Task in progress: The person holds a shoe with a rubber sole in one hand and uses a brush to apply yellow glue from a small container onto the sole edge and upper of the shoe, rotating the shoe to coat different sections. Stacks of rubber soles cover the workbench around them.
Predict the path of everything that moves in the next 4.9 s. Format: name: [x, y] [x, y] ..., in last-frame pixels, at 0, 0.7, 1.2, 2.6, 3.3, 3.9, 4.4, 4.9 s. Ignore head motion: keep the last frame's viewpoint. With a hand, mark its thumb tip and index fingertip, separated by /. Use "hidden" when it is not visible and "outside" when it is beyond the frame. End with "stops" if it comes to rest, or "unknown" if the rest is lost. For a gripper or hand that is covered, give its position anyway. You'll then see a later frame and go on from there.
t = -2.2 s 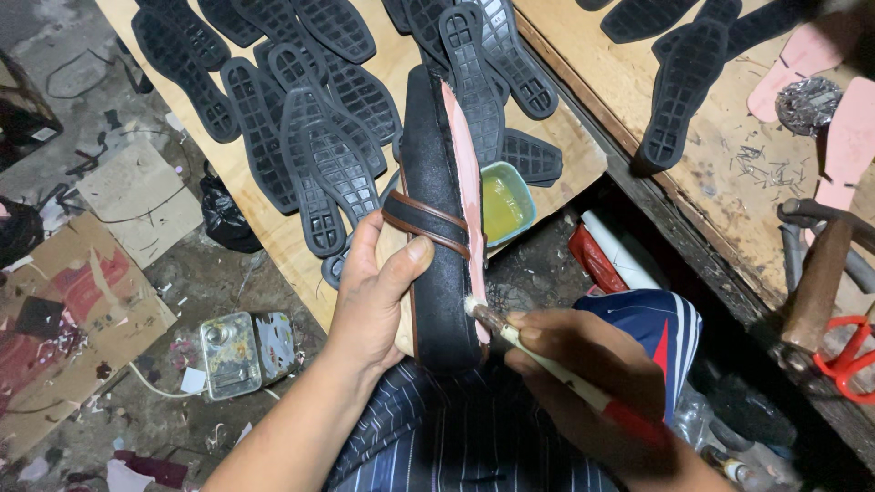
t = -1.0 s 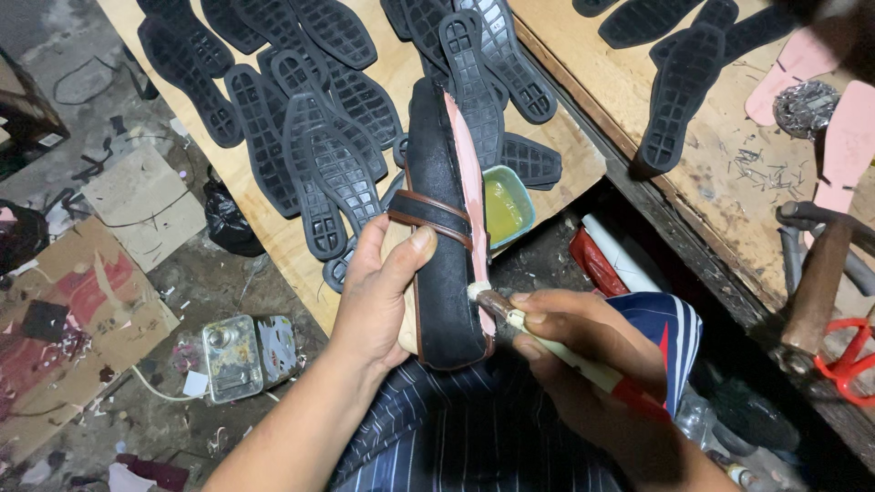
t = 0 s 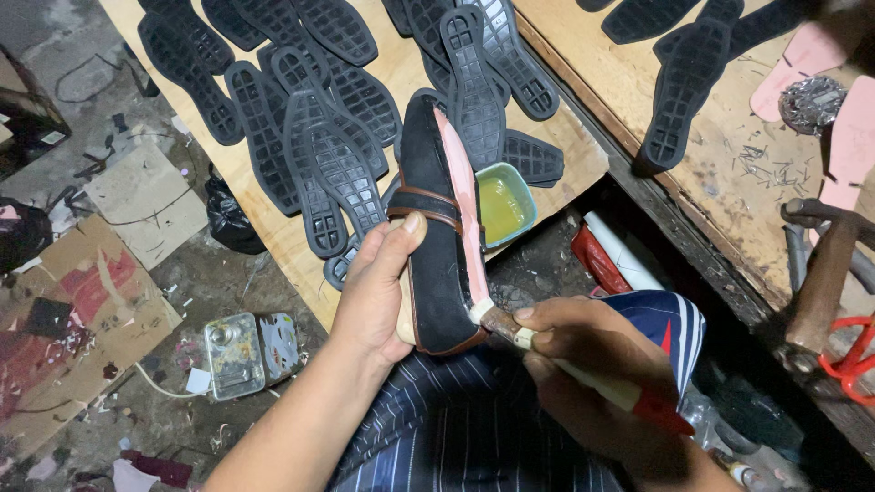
black loafer with brown strap and pink underside: [440, 223] [440, 230] [443, 237] [445, 242] [411, 235] [390, 261] [412, 279] [443, 293]
cream glue brush with red tip: [580, 369] [573, 351] [579, 352] [581, 294] [529, 234] [514, 202] [578, 217] [591, 319]
left hand: [412, 219]/[425, 218] [412, 220]/[439, 225] [413, 222]/[445, 218] [382, 237]/[432, 193] [443, 273]/[423, 189] [375, 271]/[367, 197] [408, 306]/[412, 232] [442, 340]/[459, 251]
right hand: [531, 360]/[540, 335] [529, 343]/[540, 325] [532, 345]/[541, 329] [528, 293]/[532, 273] [489, 245]/[487, 223] [496, 217]/[505, 205] [559, 218]/[558, 215] [546, 317]/[556, 284]

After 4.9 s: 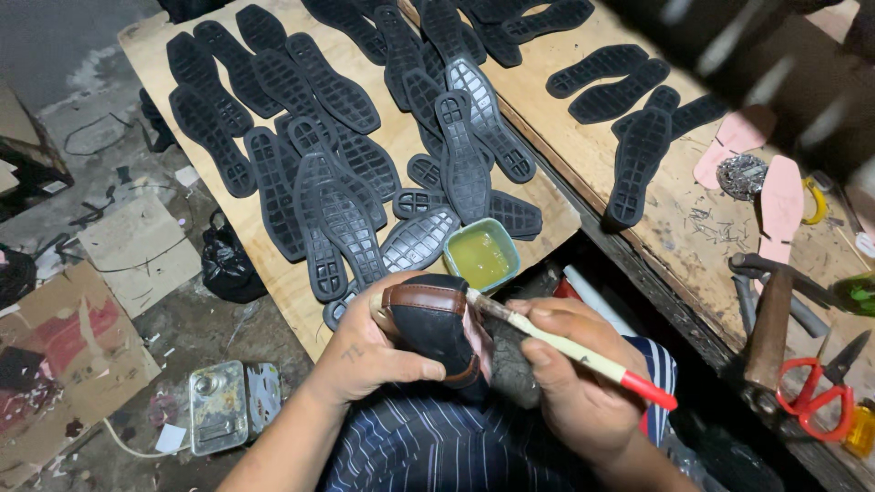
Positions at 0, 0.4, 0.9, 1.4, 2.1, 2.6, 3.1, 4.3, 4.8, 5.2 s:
black loafer with brown strap and pink underside: [437, 328] [436, 332] [436, 330] [435, 328] [436, 323] [406, 319] [412, 315] [449, 323] stops
cream glue brush with red tip: [570, 348] [581, 351] [577, 363] [572, 352] [558, 368] [504, 251] [543, 267] [567, 341] [563, 343] [555, 344]
left hand: [437, 371]/[452, 290] [441, 383]/[447, 296] [444, 379]/[451, 298] [445, 376]/[452, 294] [445, 364]/[451, 289] [408, 346]/[415, 286] [418, 338]/[417, 274] [460, 354]/[456, 280] stops
right hand: [531, 348]/[538, 317] [540, 344]/[550, 320] [530, 355]/[537, 330] [528, 342]/[536, 319] [513, 364]/[524, 334] [492, 260]/[497, 247] [527, 267]/[523, 272] [527, 331]/[532, 306] [526, 329]/[535, 306] [517, 339]/[528, 312]

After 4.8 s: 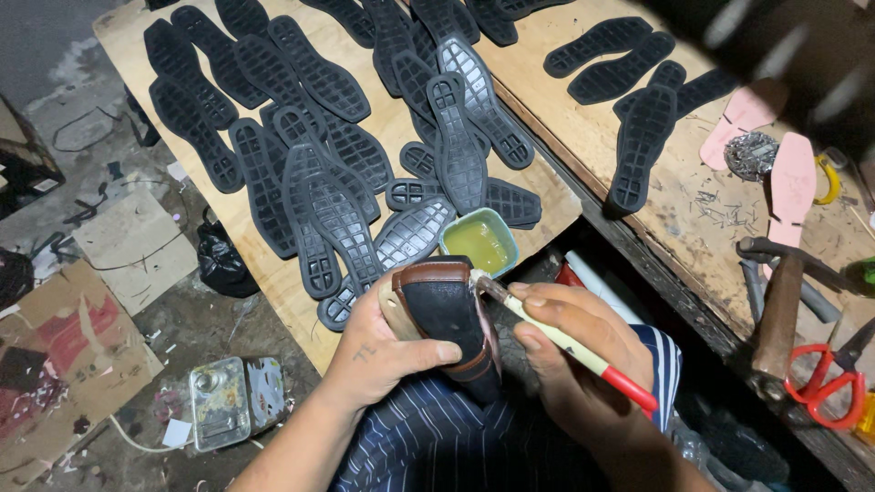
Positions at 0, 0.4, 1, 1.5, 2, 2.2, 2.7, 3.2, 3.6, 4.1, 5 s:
black loafer with brown strap and pink underside: [447, 321] [445, 318] [446, 313] [450, 313] [434, 302] [413, 289] [402, 288] [425, 304] [429, 304] [431, 298] [427, 305]
cream glue brush with red tip: [563, 342] [555, 343] [552, 336] [559, 314] [539, 247] [504, 242] [531, 257] [586, 255] [580, 275] [582, 276] [552, 289]
left hand: [454, 352]/[452, 277] [453, 348]/[450, 273] [450, 333]/[449, 261] [454, 320]/[451, 251] [379, 230]/[412, 236] [373, 242]/[406, 229] [355, 240]/[393, 232] [402, 282]/[416, 242] [410, 298]/[413, 240] [421, 311]/[407, 239] [417, 297]/[412, 246]
right hand: [524, 328]/[533, 303] [515, 338]/[525, 310] [519, 331]/[525, 310] [525, 317]/[530, 291] [521, 252]/[521, 243] [489, 249]/[495, 238] [519, 265]/[518, 255] [576, 261]/[573, 240] [555, 274]/[566, 254] [556, 276]/[565, 253] [526, 286]/[541, 265]

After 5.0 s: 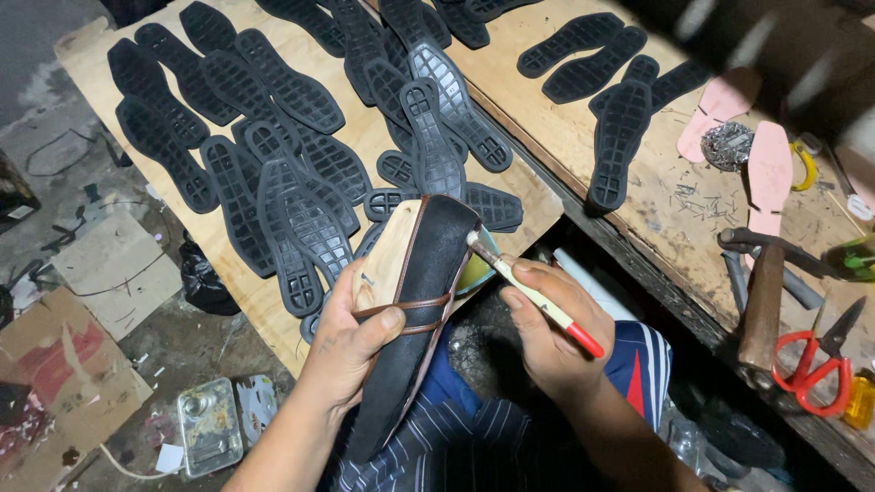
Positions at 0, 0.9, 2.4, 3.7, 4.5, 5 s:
black loafer with brown strap and pink underside: [410, 317] [408, 316] [408, 317] [414, 323] [416, 325] [414, 289]
cream glue brush with red tip: [535, 295] [526, 317] [531, 308] [498, 338] [555, 298] [491, 379]
left hand: [398, 311]/[393, 257] [393, 305]/[392, 257] [398, 309]/[392, 259] [375, 269]/[417, 271] [385, 275]/[422, 277] [390, 226]/[438, 192]
right hand: [508, 293]/[522, 271] [498, 311]/[507, 292] [507, 320]/[503, 300] [479, 336]/[483, 319] [521, 290]/[524, 272] [455, 392]/[452, 369]

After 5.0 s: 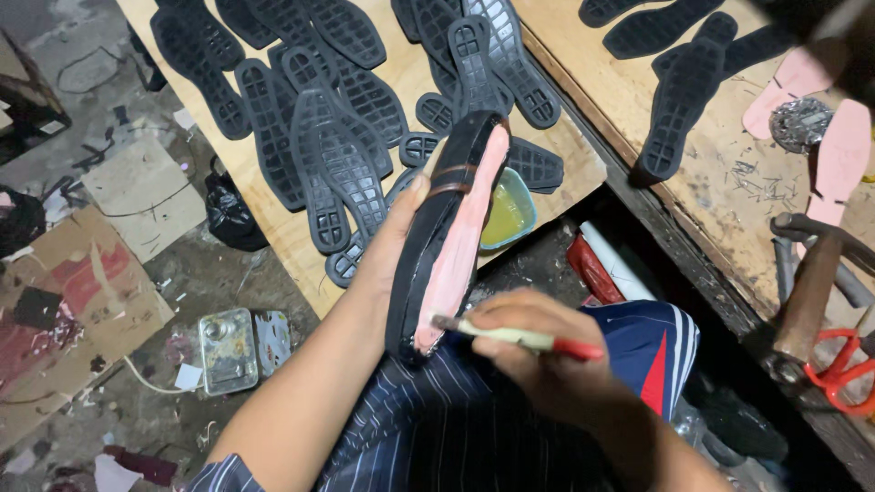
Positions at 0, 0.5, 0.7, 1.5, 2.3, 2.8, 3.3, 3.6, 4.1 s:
black loafer with brown strap and pink underside: [446, 239] [430, 243] [404, 257] [422, 264] [461, 231] [451, 227] [447, 235] [432, 266] [382, 287]
cream glue brush with red tip: [517, 336] [565, 233] [533, 204] [609, 193] [506, 285] [463, 369] [489, 351] [641, 192] [536, 195]
left hand: [430, 170]/[482, 140] [405, 181]/[461, 154] [369, 215]/[426, 213] [373, 243]/[433, 227] [428, 196]/[481, 173] [425, 192]/[482, 148] [399, 216]/[463, 192] [377, 242]/[444, 236] [334, 261]/[411, 259]
right hand: [478, 345]/[478, 321] [536, 236]/[534, 219] [521, 213]/[522, 202] [596, 202]/[590, 191] [473, 288]/[477, 268] [464, 348]/[462, 331] [472, 340]/[473, 322] [601, 193]/[595, 187] [528, 206]/[540, 187]

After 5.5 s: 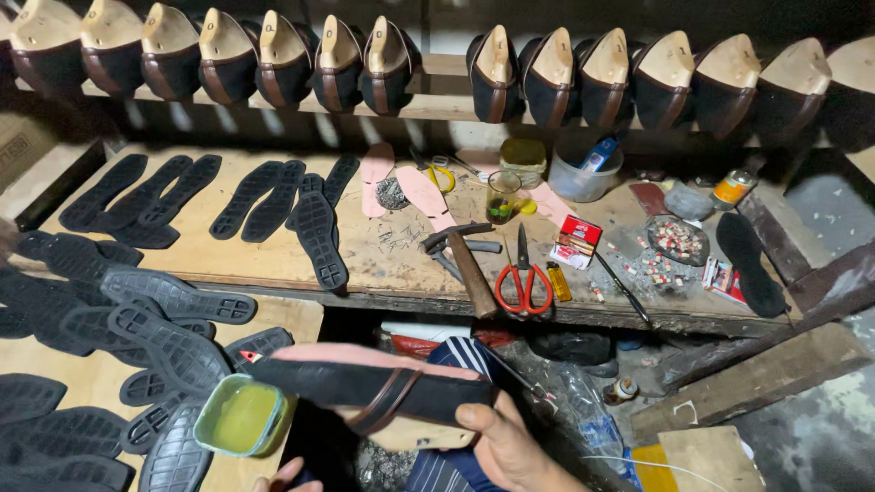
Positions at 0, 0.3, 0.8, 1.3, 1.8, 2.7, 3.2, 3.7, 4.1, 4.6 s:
black loafer with brown strap and pink underside: [376, 394] [466, 276] [485, 109] [243, 484] outside outside outside [299, 423] [451, 204] [487, 72]
black loafer with brown trim on wooden last: [495, 77] [495, 77] [495, 77] [495, 77] [494, 67] [331, 233] [323, 235] stops
left hand: [306, 385]/[342, 359] [302, 401]/[335, 372] [287, 419]/[318, 382] [288, 423]/[316, 383] [243, 476]/[267, 426] outside outside [266, 485]/[300, 418] outside/[290, 436] outside
right hand: [466, 410]/[436, 378] [517, 334]/[524, 282] [508, 169]/[541, 135] outside/[295, 439] [485, 117]/[494, 48] [358, 276]/[347, 239] [400, 366]/[382, 296] [429, 470]/[407, 354] [526, 292]/[537, 232] [478, 101]/[496, 38]

